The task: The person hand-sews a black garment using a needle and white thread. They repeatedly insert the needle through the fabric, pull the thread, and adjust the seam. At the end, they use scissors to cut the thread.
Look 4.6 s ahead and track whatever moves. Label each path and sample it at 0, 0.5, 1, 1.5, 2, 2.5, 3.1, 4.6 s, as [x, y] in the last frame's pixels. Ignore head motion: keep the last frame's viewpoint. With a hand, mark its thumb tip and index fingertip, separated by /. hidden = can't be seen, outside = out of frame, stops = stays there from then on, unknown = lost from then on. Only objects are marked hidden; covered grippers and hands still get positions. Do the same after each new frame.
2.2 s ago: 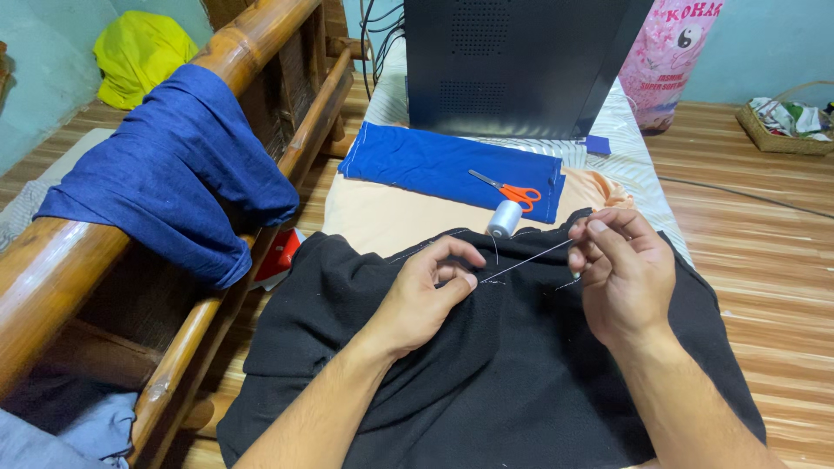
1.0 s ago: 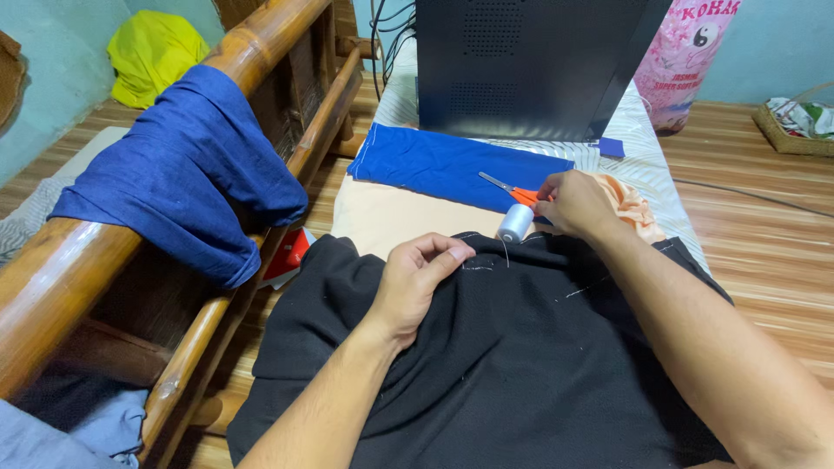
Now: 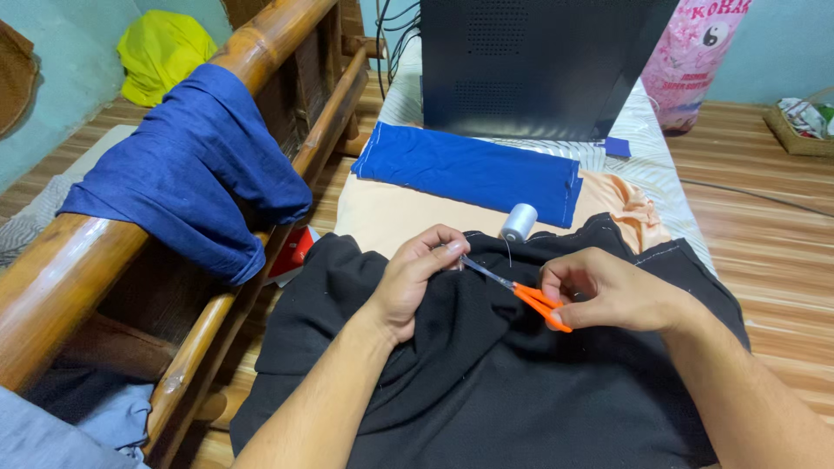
orange-handled scissors: [524, 293] [523, 310] [523, 311] [508, 263] [493, 272] stops
sewing needle: [463, 249] [470, 259] [471, 263] [458, 232] [540, 238] [526, 263] [541, 263] [533, 268]
length of white thread: [461, 263] [465, 278] [470, 280] [462, 243] hidden hidden [544, 265] [539, 269]
left hand: [459, 245]/[466, 250] [467, 259]/[471, 265] [473, 258]/[475, 268] [458, 223]/[461, 227] [533, 235]/[539, 236] [514, 235]/[539, 241] [531, 265]/[537, 251] [527, 274]/[528, 274]
right hand: [556, 324]/[559, 312] [556, 343]/[557, 329] [550, 341]/[559, 326] [522, 286]/[529, 276] [557, 265]/[535, 254] [532, 274]/[526, 258] [550, 260]/[549, 258] [546, 270]/[549, 265]

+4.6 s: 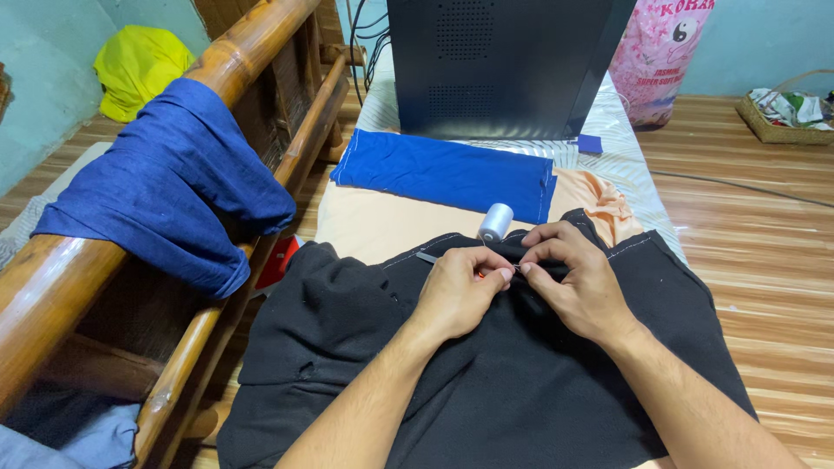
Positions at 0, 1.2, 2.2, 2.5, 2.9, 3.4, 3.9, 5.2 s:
spool of white thread: [495, 223] [495, 223] [497, 226] hidden hidden hidden hidden [549, 226]
sewing needle: [513, 267] [488, 246] [473, 237] [467, 232] [464, 228] [451, 215] [469, 214] [519, 245]
left hand: [508, 273]/[509, 272] [487, 250]/[487, 248] [472, 234]/[471, 230] [465, 229]/[465, 227] [462, 226]/[462, 225] [447, 215]/[448, 212] [464, 218]/[465, 212] [512, 253]/[511, 242]
right hand: [526, 268]/[529, 263] [569, 168]/[563, 155] [496, 257]/[489, 251] [495, 240]/[492, 235] [493, 250]/[493, 247] [486, 220]/[485, 220] [492, 247]/[487, 246] [541, 255]/[545, 245]

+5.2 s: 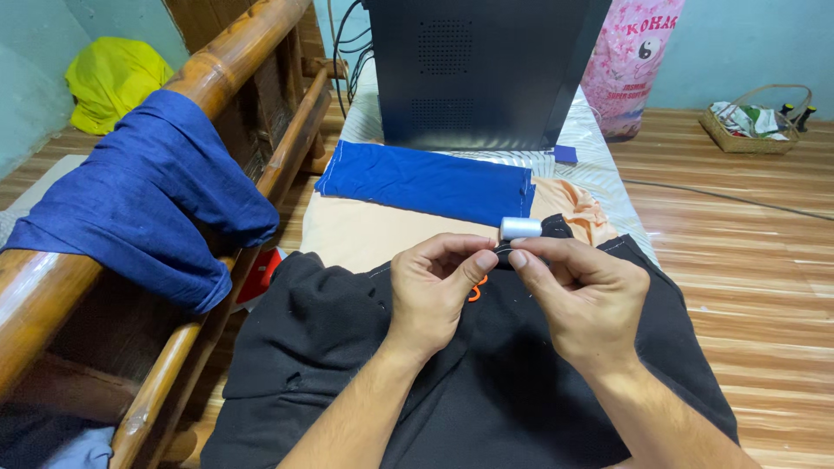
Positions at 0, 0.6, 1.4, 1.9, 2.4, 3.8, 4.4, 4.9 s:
sewing needle: [498, 248] [505, 251] [508, 256] [514, 264] stops
left hand: [492, 256]/[490, 245] [498, 260]/[500, 250] [504, 262]/[503, 255] [515, 274]/[513, 268] stops
right hand: [520, 257]/[523, 247] [526, 257]/[529, 252] [524, 259]/[528, 253] [521, 262]/[523, 258] [535, 261]/[535, 258] [527, 267]/[527, 263] stops

